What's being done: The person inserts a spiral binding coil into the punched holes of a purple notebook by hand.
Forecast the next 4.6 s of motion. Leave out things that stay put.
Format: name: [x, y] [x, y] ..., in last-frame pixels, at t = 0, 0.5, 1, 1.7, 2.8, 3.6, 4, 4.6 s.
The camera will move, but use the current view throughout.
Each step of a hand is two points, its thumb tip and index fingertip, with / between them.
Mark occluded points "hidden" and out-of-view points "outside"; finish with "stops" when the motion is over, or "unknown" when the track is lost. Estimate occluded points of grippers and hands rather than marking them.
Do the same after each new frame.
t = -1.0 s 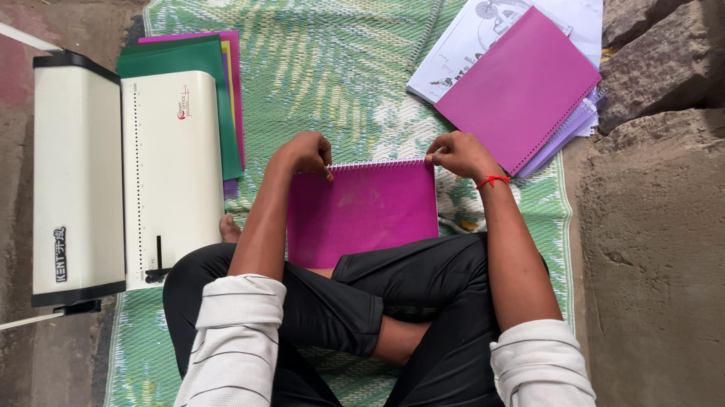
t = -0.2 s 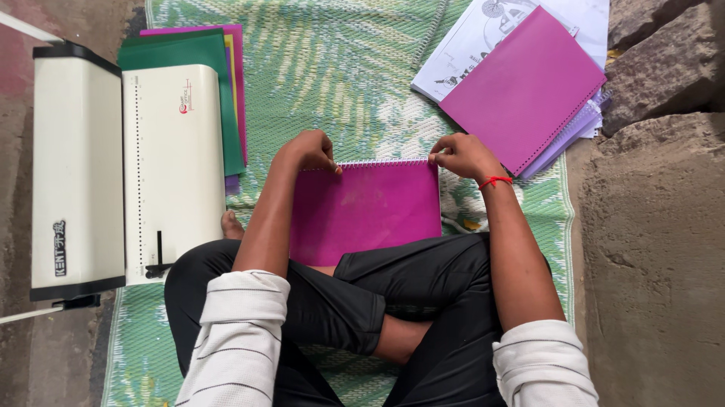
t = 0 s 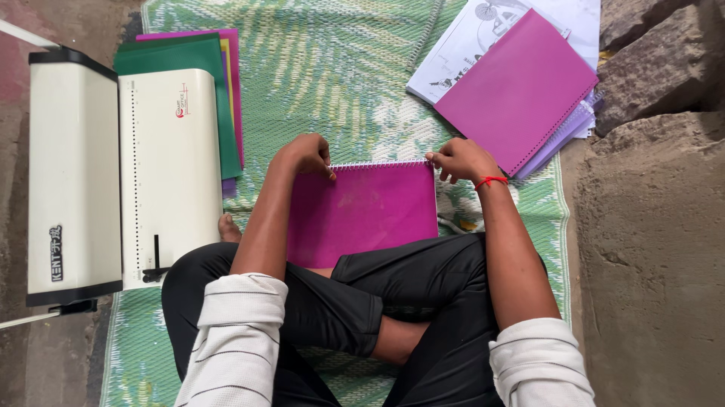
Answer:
white spiral binding coil: [381, 165] [391, 164] [391, 177] [441, 188] stops
left hand: [332, 181]/[322, 168] [342, 169]/[328, 165] [351, 90]/[345, 91] [340, 155]/[336, 151] [431, 185]/[439, 162] [407, 208]/[429, 196] [395, 220]/[413, 202] [382, 248]/[408, 223]
right hand: [426, 155]/[436, 169] [433, 170]/[437, 159] [425, 161]/[434, 152] [418, 180]/[425, 164] [414, 170]/[380, 146] [404, 252]/[348, 210] [350, 253]/[337, 195] [343, 261]/[340, 208]

